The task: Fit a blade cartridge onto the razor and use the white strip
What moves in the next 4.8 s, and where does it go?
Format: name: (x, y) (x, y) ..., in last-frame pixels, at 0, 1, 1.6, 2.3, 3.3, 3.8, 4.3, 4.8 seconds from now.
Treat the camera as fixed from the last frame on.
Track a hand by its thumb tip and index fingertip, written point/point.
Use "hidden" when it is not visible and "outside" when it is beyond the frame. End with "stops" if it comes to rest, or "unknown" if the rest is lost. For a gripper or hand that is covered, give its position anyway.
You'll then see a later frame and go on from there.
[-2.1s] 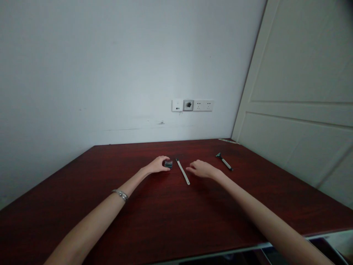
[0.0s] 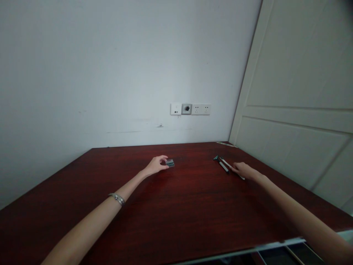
clear case of blade cartridges: (170, 163) (184, 169) (194, 167) hidden (233, 165) stops
left hand: (169, 167)/(169, 159) (183, 176)/(183, 159) (176, 172)/(174, 156) (149, 164)/(149, 160) (146, 164)/(145, 160) (143, 165)/(142, 161) (140, 167)/(144, 165) (142, 168)/(145, 166)
right hand: (230, 168)/(235, 172) (188, 180)/(182, 162) (196, 174)/(194, 165) unknown

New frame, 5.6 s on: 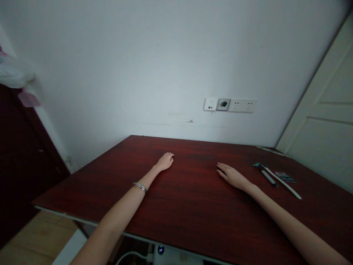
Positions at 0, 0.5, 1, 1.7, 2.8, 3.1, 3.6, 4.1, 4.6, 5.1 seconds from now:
black and silver razor handle: (268, 177) (267, 175) (267, 173) (238, 154) (193, 154) (178, 162) (184, 165) (187, 166) stops
long white strip with dark tip: (282, 181) (282, 181) (282, 181) (282, 181) (282, 181) (282, 181) (279, 180) (252, 173) (204, 171) (200, 171)
dark razor blade cartridge: (256, 165) (257, 164) (257, 164) (232, 142) (189, 142) (178, 151) (185, 154) (188, 155) (190, 156) (191, 156)
left hand: (173, 158)/(174, 156) (173, 157)/(175, 156) (185, 155)/(189, 153) (217, 155)/(216, 157) (194, 148)/(191, 155) (180, 158)/(176, 162) (186, 160)/(182, 164) (189, 161)/(186, 161) (192, 161)/(188, 161) (193, 161)/(188, 162)
right hand: (217, 171)/(215, 166) (249, 162)/(247, 162) (268, 176)/(270, 178) (241, 159)/(240, 160) (250, 163)/(252, 165) (277, 177)/(285, 181) (275, 180)/(286, 185) (250, 174)/(258, 181) (203, 171)/(207, 174) (199, 172)/(203, 174)

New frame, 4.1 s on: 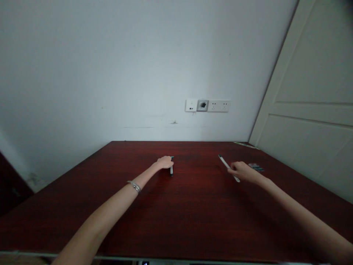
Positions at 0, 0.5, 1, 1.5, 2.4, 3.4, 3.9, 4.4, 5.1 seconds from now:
long white strip with dark tip: (229, 169) (187, 172) (184, 172) stops
clear case of blade cartridges: (255, 167) (255, 167) (255, 167) (255, 167) (255, 167) (247, 158) (196, 163) (193, 166) (192, 166)
left hand: (173, 164)/(170, 164) (176, 164)/(172, 164) (177, 164)/(172, 165) (176, 160)/(171, 166) (176, 153)/(172, 161) (173, 153)/(170, 161) (168, 153)/(166, 161) stops
right hand: (228, 170)/(234, 175) (186, 173)/(190, 175) (182, 174)/(186, 175) (183, 173)/(187, 176) (259, 167)/(258, 158) (243, 163)/(244, 154) (194, 168)/(195, 155) (189, 170)/(193, 158) (190, 169)/(192, 160)

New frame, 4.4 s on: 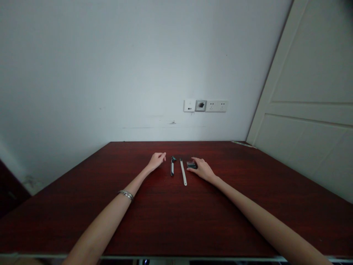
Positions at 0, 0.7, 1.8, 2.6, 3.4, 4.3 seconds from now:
black and silver razor handle: (172, 167) (172, 167) (172, 166) (171, 166) (181, 156) (192, 161)
dark razor blade cartridge: (174, 158) (174, 158) (173, 159) (173, 158) (183, 145) (191, 147)
left hand: (166, 153)/(165, 161) (166, 155)/(165, 162) (176, 168)/(169, 170) (173, 169)/(170, 170) (181, 159)/(178, 164) (182, 161)/(176, 171)
right hand: (188, 169)/(191, 158) (188, 168)/(191, 159) (204, 163)/(204, 161) (204, 163)/(203, 160) (190, 158)/(187, 157) (190, 157)/(190, 157)

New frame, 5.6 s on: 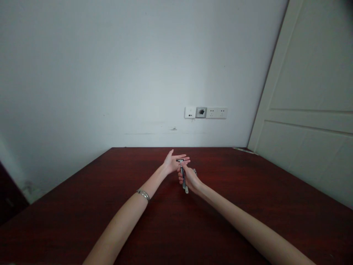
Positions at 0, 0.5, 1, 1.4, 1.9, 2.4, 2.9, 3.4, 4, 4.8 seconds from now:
black and silver razor handle: (183, 173) (183, 174) (183, 174) (186, 172) (187, 171) (185, 170) (184, 162) (181, 163) (176, 160) (176, 160)
long white strip with dark tip: (186, 188) (186, 188) (186, 188) (186, 188) (186, 188) (186, 188) (186, 188) (186, 188) (186, 188) (186, 179)
dark razor blade cartridge: (180, 160) (178, 160) (178, 161) (175, 162) (169, 171) (168, 172) (168, 172) hidden hidden hidden
left hand: (174, 150)/(186, 155) (172, 152)/(184, 154) (174, 154)/(185, 155) (170, 155)/(181, 157) (169, 155)/(175, 161) (169, 156)/(172, 160) (169, 160)/(173, 160) (183, 167)/(182, 161) (179, 163)/(179, 162) (179, 162)/(178, 162)
right hand: (181, 161)/(179, 171) (179, 162)/(180, 171) (178, 162)/(180, 171) (182, 160)/(182, 168) (184, 159)/(183, 168) (183, 162)/(179, 164) (182, 159)/(183, 159) (179, 161)/(181, 161) (184, 158)/(186, 159) (183, 177)/(186, 177)

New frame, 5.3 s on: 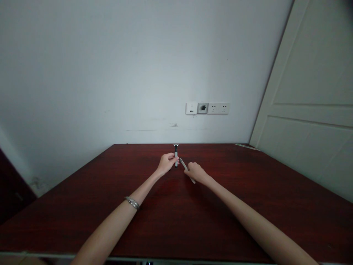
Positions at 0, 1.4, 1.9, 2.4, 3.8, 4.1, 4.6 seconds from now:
long white strip with dark tip: (187, 170) (187, 152) (190, 152) (190, 151) (192, 147) (193, 150) (193, 150)
right hand: (186, 170)/(188, 171) (200, 155)/(190, 150) (200, 156)/(192, 151) (202, 155)/(193, 150) stops

